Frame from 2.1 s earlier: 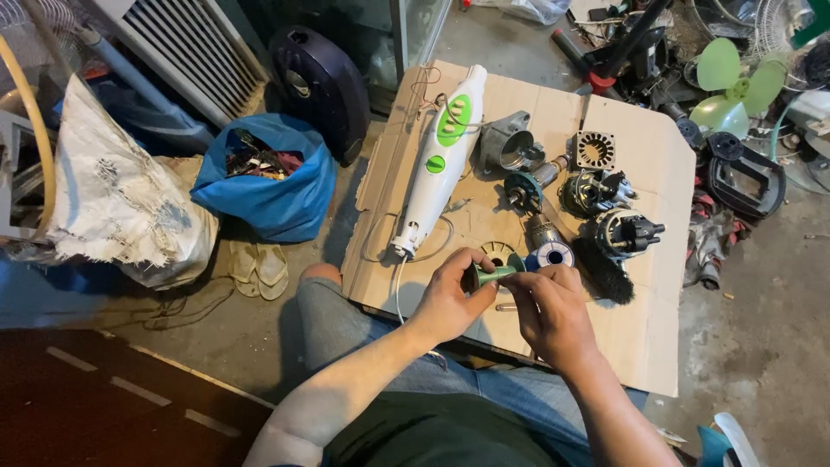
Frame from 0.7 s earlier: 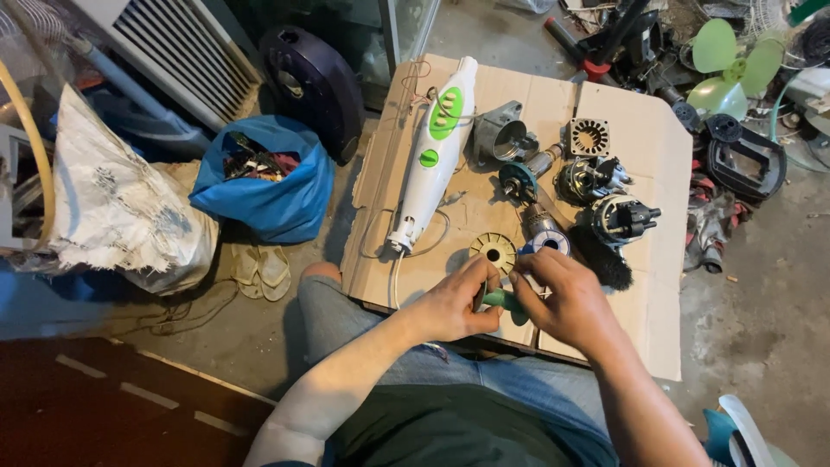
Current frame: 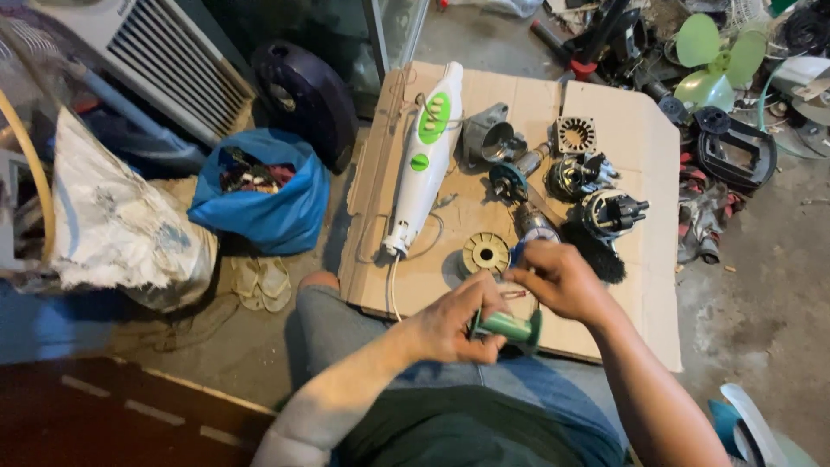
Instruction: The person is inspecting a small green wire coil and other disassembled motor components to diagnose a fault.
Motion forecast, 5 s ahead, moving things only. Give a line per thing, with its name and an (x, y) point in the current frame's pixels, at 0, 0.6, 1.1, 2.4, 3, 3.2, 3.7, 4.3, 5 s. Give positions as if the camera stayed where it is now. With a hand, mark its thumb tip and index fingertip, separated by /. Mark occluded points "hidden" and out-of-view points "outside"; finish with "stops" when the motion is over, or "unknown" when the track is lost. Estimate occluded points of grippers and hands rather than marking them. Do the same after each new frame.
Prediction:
green plastic spool: (507, 328) (489, 282) (487, 286) (497, 307) (484, 273) (487, 277) (486, 290) (492, 286) (484, 278)
left hand: (506, 337)/(486, 322) (488, 296)/(462, 284) (501, 297)/(483, 281) (493, 314)/(485, 291) (480, 280)/(476, 266) (481, 284)/(478, 266) (496, 292)/(489, 272) (491, 289)/(480, 269) (486, 288)/(471, 268)
right hand: (511, 277)/(523, 284) (519, 292)/(520, 265) (507, 284)/(508, 282) (512, 268)/(516, 270) (498, 304)/(491, 294) (494, 309)/(495, 302) (503, 300)/(500, 297) (510, 284)/(507, 277) (509, 293)/(511, 283)

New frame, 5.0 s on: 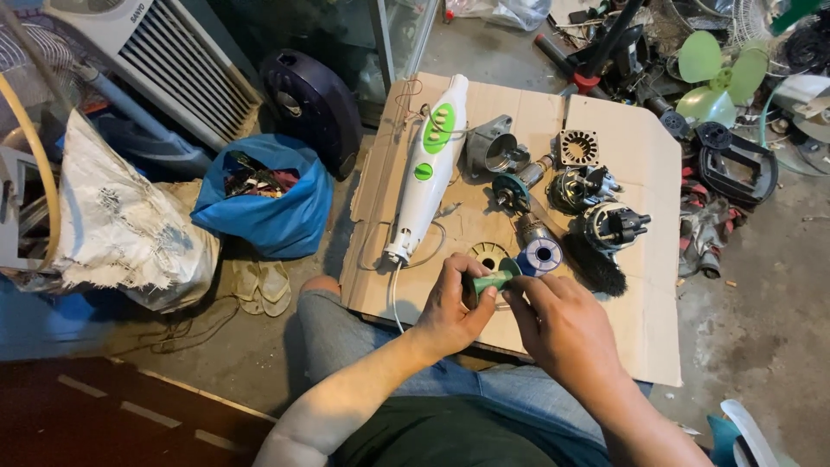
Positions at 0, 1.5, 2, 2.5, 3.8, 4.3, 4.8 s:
green plastic spool: (490, 282) (490, 277) (489, 276) (488, 274) (489, 277) (500, 304) (507, 315)
left hand: (492, 292)/(478, 272) (493, 293)/(469, 274) (492, 290)/(468, 272) (492, 285)/(466, 270) (492, 286)/(467, 260) (499, 310)/(479, 280) (505, 329)/(476, 296)
right hand: (515, 297)/(517, 288) (510, 307)/(501, 292) (508, 304)/(502, 289) (506, 304)/(501, 290) (514, 291)/(502, 287) (520, 280)/(512, 272) (519, 288)/(529, 297)

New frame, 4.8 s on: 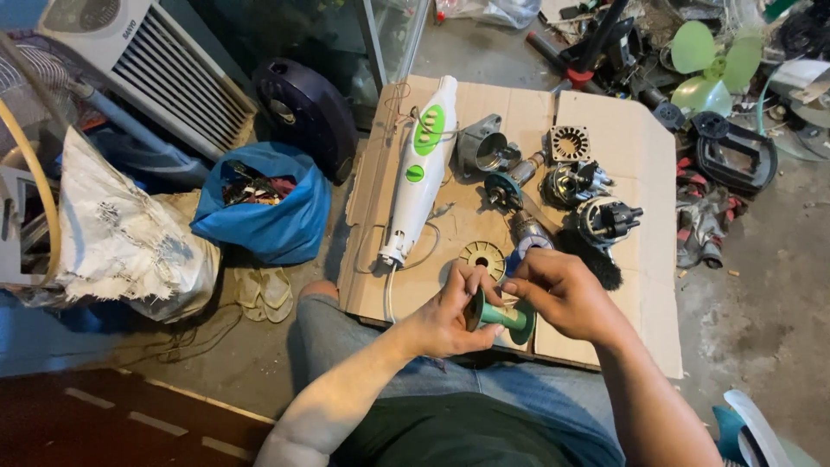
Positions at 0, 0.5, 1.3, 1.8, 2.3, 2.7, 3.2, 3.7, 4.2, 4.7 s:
green plastic spool: (501, 315) (489, 293) (492, 281) (494, 286) (493, 277) (476, 255) (457, 242) (467, 287) (463, 222) (463, 228)
left hand: (499, 328)/(469, 297) (491, 308)/(452, 275) (489, 286)/(479, 273) (493, 291)/(479, 280) (485, 275)/(473, 273) (468, 265)/(463, 255) (454, 252)/(450, 249) (464, 293)/(449, 280) (444, 224)/(434, 216) (453, 222)/(437, 221)
right hand: (511, 288)/(522, 297) (513, 279)/(508, 286) (517, 287)/(508, 284) (516, 287)/(506, 284) (505, 295)/(509, 317) (500, 316)/(495, 307) (509, 292)/(496, 282) (501, 260)/(496, 251) (476, 280)/(466, 273) (567, 242)/(583, 199)

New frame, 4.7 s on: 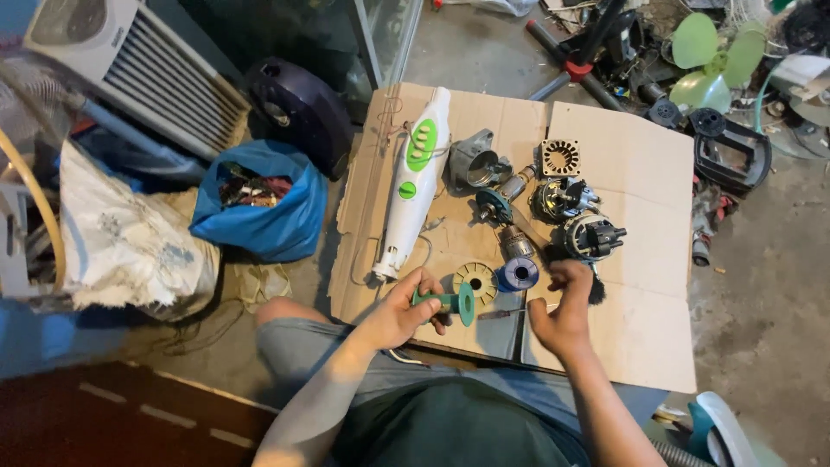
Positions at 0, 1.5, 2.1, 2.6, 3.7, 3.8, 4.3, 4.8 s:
green plastic spool: (446, 304) (453, 307) (452, 307) (450, 304) (492, 310) (491, 313) (493, 318) (460, 277)
blue spool with white label: (517, 275) (471, 225) (480, 234) stops
left hand: (437, 300)/(422, 298) (449, 308)/(436, 304) (449, 308)/(434, 303) (445, 308)/(429, 303) (479, 313)/(457, 304) (485, 318)/(461, 310) (494, 333)/(468, 320) (455, 283)/(449, 276)
right hand: (541, 300)/(552, 264) (461, 248)/(467, 215) (479, 285)/(487, 244) (475, 326)/(483, 269) (504, 292)/(495, 290) (507, 285)/(500, 295) (491, 284)/(502, 304) (500, 314)/(504, 319)

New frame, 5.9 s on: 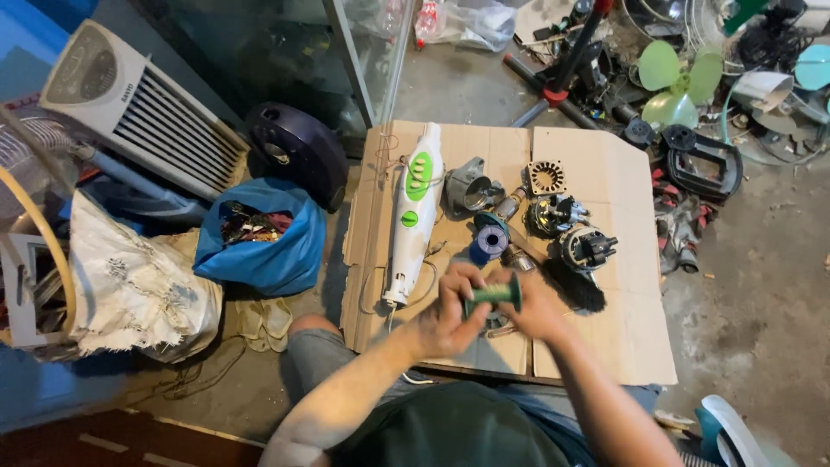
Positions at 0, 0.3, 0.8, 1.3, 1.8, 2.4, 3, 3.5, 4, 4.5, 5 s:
green plastic spool: (492, 294) (491, 290) (498, 309) (483, 313) (486, 287) (470, 303) (492, 322) (495, 312) (476, 283) (459, 273) (459, 268)
left hand: (483, 308)/(464, 300) (476, 277)/(474, 277) (486, 317)/(465, 307) (490, 325)/(489, 298) (484, 298)/(463, 277) (477, 316)/(482, 282) (485, 332)/(485, 297) (491, 310)/(495, 279) (480, 280)/(462, 271) (458, 267)/(444, 263) (463, 266)/(445, 264)
right hand: (491, 302)/(484, 292) (495, 320)/(493, 318) (490, 291)/(495, 302) (505, 312)/(505, 314) (482, 306)/(481, 310) (486, 309)/(487, 309) (488, 301)/(491, 310) (492, 294)/(492, 302) (498, 287)/(493, 286) (492, 295)/(491, 293) (489, 294)/(491, 295)

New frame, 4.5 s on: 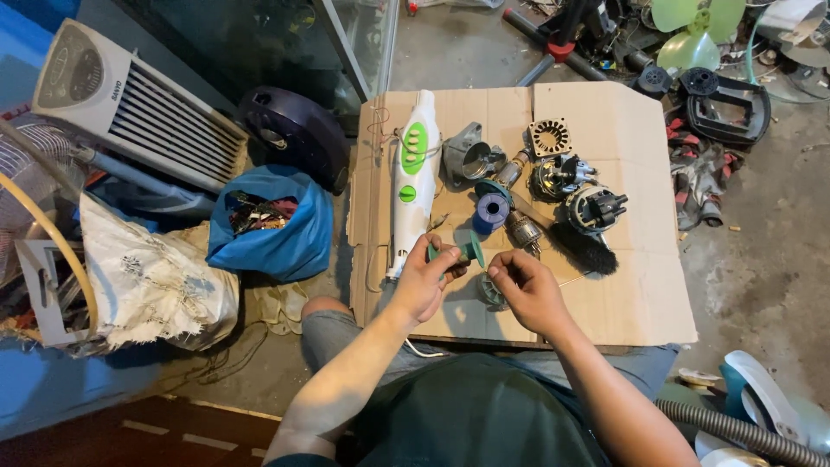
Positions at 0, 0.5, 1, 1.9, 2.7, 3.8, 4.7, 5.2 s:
green plastic spool: (456, 254) (457, 250) (456, 246) (467, 254) (467, 255) (470, 256) (476, 262) (465, 256)
left hand: (455, 248)/(441, 246) (460, 247)/(443, 247) (459, 245)/(439, 244) (473, 251)/(452, 250) (471, 248)/(448, 249) (472, 246)/(451, 252) (477, 255)/(454, 256) (469, 251)/(446, 255)
right hand: (489, 275)/(489, 274) (487, 275)/(488, 276) (494, 274)/(495, 275) (483, 274)/(482, 270) (486, 273)/(484, 281) (487, 272)/(491, 272) (510, 268)/(510, 267) (493, 280)/(499, 267)

